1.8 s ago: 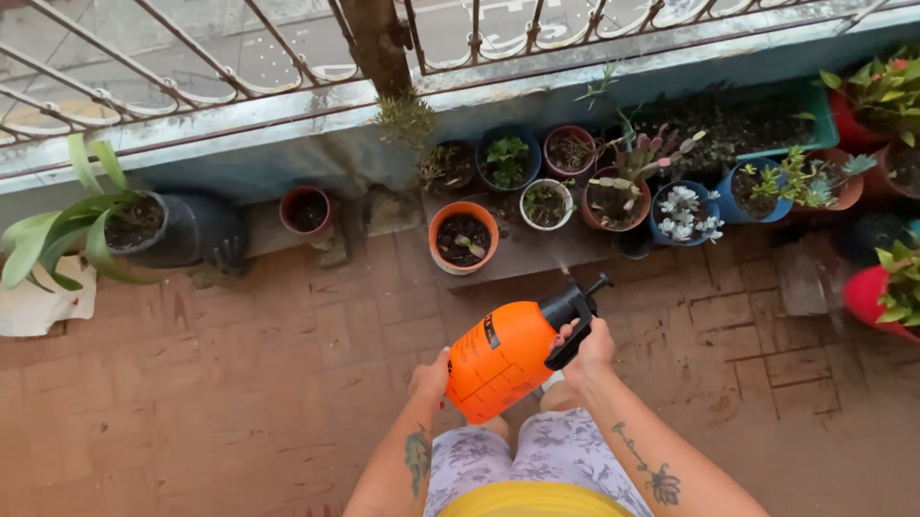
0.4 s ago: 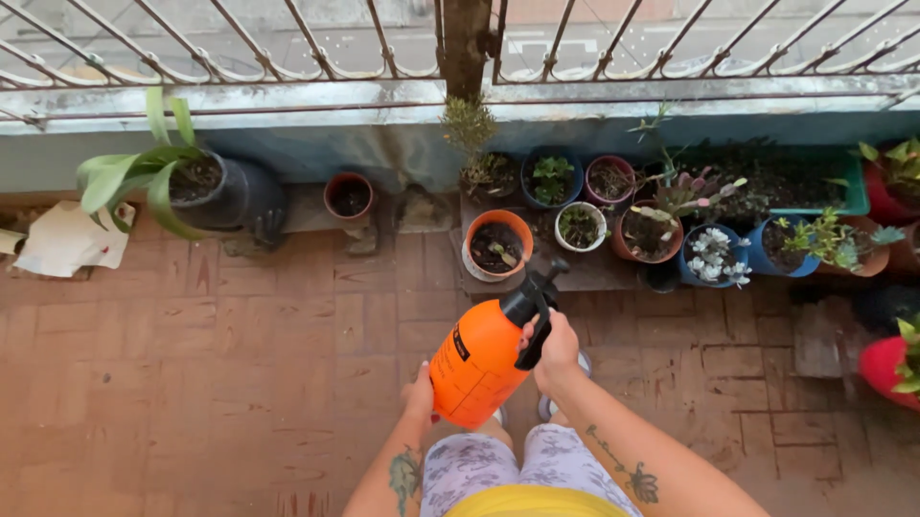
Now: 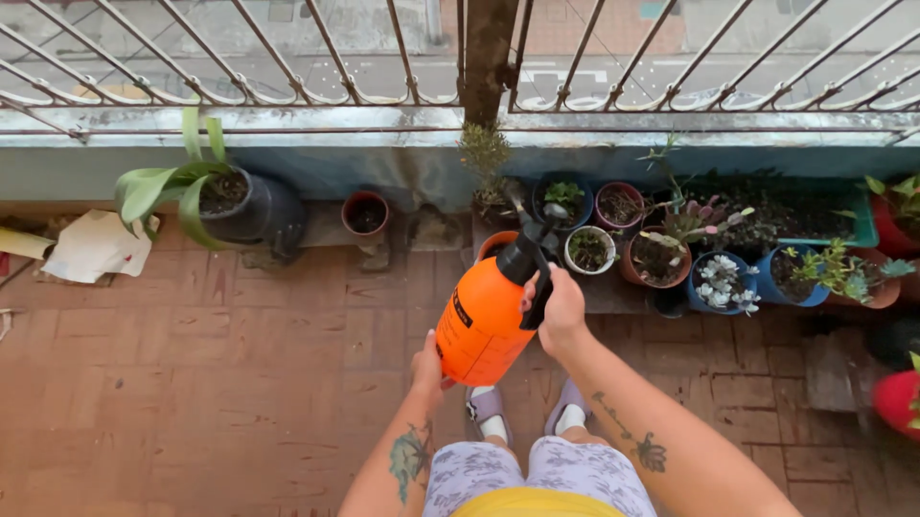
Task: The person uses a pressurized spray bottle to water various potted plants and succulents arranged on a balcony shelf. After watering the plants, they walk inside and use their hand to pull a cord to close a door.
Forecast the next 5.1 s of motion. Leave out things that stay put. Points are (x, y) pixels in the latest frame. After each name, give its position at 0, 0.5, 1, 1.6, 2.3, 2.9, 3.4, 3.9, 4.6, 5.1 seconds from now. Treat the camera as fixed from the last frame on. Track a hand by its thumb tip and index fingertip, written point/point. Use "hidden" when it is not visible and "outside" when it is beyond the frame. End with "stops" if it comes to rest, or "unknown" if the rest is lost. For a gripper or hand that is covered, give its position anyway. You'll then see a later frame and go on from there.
orange pump spray bottle with black top: (489, 314) (497, 301) (498, 269) (486, 254) (437, 248) (439, 261) (451, 272) (454, 271) (459, 277) (461, 278)
left hand: (435, 328)/(441, 348) (443, 321)/(453, 336) (445, 294)/(453, 316) (437, 282)/(443, 304) (385, 261)/(381, 291) (385, 265)/(376, 296) (395, 275)/(388, 306) (404, 275)/(396, 311) (410, 280)/(405, 312) (412, 276)/(403, 308)
right hand: (552, 262)/(535, 285) (547, 239)/(533, 255) (542, 197)/(530, 210) (527, 187)/(513, 195) (491, 198)/(476, 204) (501, 217)/(486, 222) (514, 230)/(498, 234) (514, 227)/(499, 232) (520, 238)/(507, 241) (523, 241)/(508, 243)

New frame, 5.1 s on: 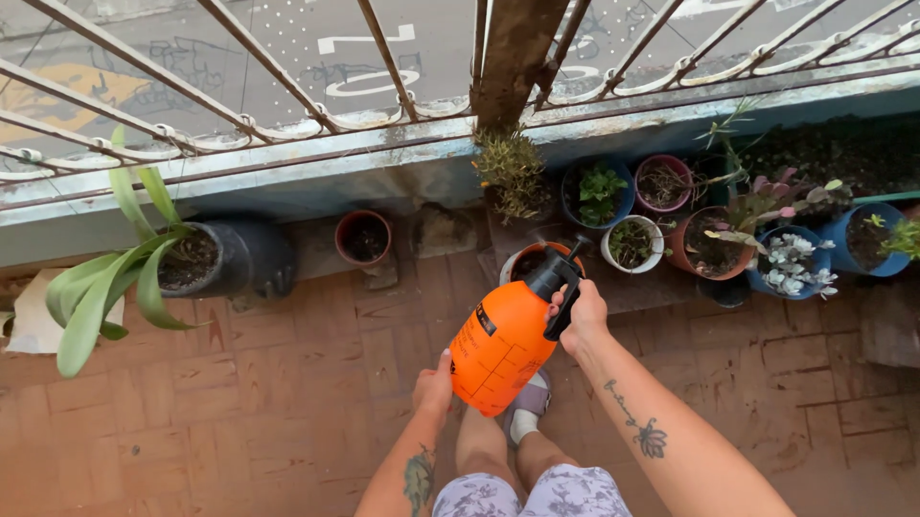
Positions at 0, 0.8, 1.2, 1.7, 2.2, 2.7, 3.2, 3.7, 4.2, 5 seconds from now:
orange pump spray bottle with black top: (509, 340) (502, 329) (506, 335) (524, 352) (543, 363) (534, 376) (466, 413) (337, 452) (307, 451) (224, 458)
left hand: (450, 348)/(443, 376) (438, 344)/(436, 371) (435, 356)/(442, 385) (446, 373)/(452, 404) (458, 384)/(461, 414) (458, 396)/(461, 424) (396, 434)/(404, 462) (273, 468)/(288, 498) (247, 467)/(259, 495) (191, 497)/(241, 497)
right hand: (579, 284)/(563, 291) (577, 269)/(560, 279) (582, 269)/(570, 281) (608, 284)/(601, 297) (633, 293)/(625, 303) (626, 298)/(609, 310) (538, 337)/(526, 353) (394, 381)/(382, 390) (360, 383)/(347, 391) (219, 396)/(209, 423)

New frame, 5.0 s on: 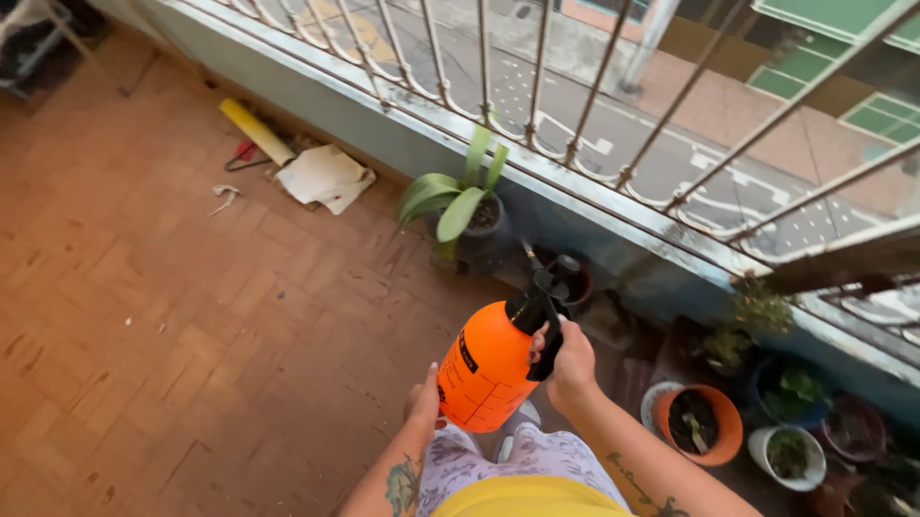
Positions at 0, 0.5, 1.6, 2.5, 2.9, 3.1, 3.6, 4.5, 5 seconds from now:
orange pump spray bottle with black top: (494, 359) (450, 357) (337, 286) (307, 224) (307, 232) (308, 234) (318, 256) (281, 284) (324, 247)
left hand: (432, 365)/(444, 392) (404, 362)/(421, 389) (301, 277)/(312, 307) (289, 198)/(278, 217) (290, 203)/(276, 217) (290, 204)/(274, 218) (295, 222)/(280, 237) (246, 264)/(240, 290) (286, 227)/(282, 249)
right hand: (559, 322)/(545, 333) (490, 311)/(477, 326) (368, 254)/(356, 256) (362, 235)/(346, 229) (366, 251)/(355, 244) (369, 256)/(358, 250) (383, 280)/(371, 272) (340, 272)/(323, 271) (396, 238)/(377, 235)

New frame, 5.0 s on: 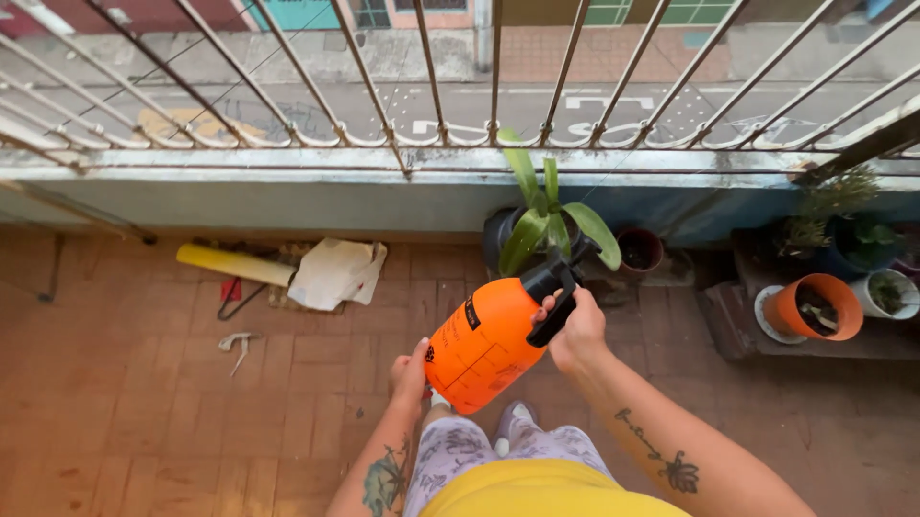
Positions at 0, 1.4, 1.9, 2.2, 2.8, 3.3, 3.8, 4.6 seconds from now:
orange pump spray bottle with black top: (490, 337) (458, 270) (456, 297) (449, 320) (461, 361) (483, 370) (513, 362) (571, 367)
left hand: (428, 340)/(425, 364) (404, 251)/(394, 275) (402, 279)/(390, 302) (396, 302)/(381, 324) (404, 348)/(392, 374) (422, 357)/(413, 384) (451, 351)/(444, 374) (508, 366)/(517, 397)
right hand: (575, 290)/(556, 297) (546, 256)/(530, 253) (540, 281)/(523, 281) (529, 302)/(519, 304) (542, 335)/(525, 339) (565, 339)/(550, 345) (602, 336)/(583, 342) (644, 304)/(624, 321)

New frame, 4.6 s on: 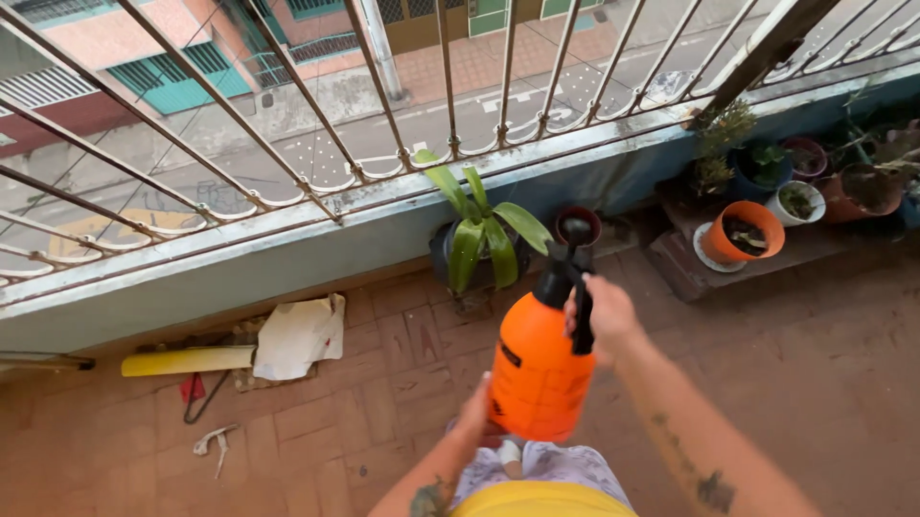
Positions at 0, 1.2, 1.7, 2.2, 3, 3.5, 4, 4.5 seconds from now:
orange pump spray bottle with black top: (543, 356) (428, 401) outside outside outside outside outside hidden
left hand: (487, 374)/(505, 401) (384, 406)/(417, 414) outside outside outside outside outside unknown
right hand: (587, 277)/(574, 298) (459, 392)/(476, 398) outside outside outside outside outside unknown

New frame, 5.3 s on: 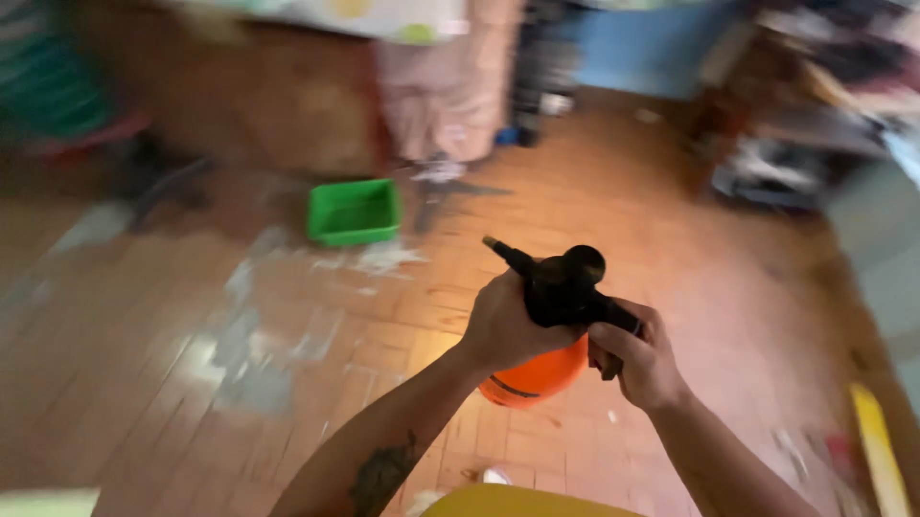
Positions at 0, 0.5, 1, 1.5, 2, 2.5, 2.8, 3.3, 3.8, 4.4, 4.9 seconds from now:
orange pump spray bottle with black top: (538, 339) (262, 260) outside outside outside outside outside outside outside outside outside
left hand: (583, 333)/(561, 281) (270, 226)/(246, 208) outside outside outside outside outside outside outside outside outside
right hand: (589, 328)/(595, 342) (300, 227)/(317, 238) outside/(32, 207) outside outside outside outside outside outside outside outside

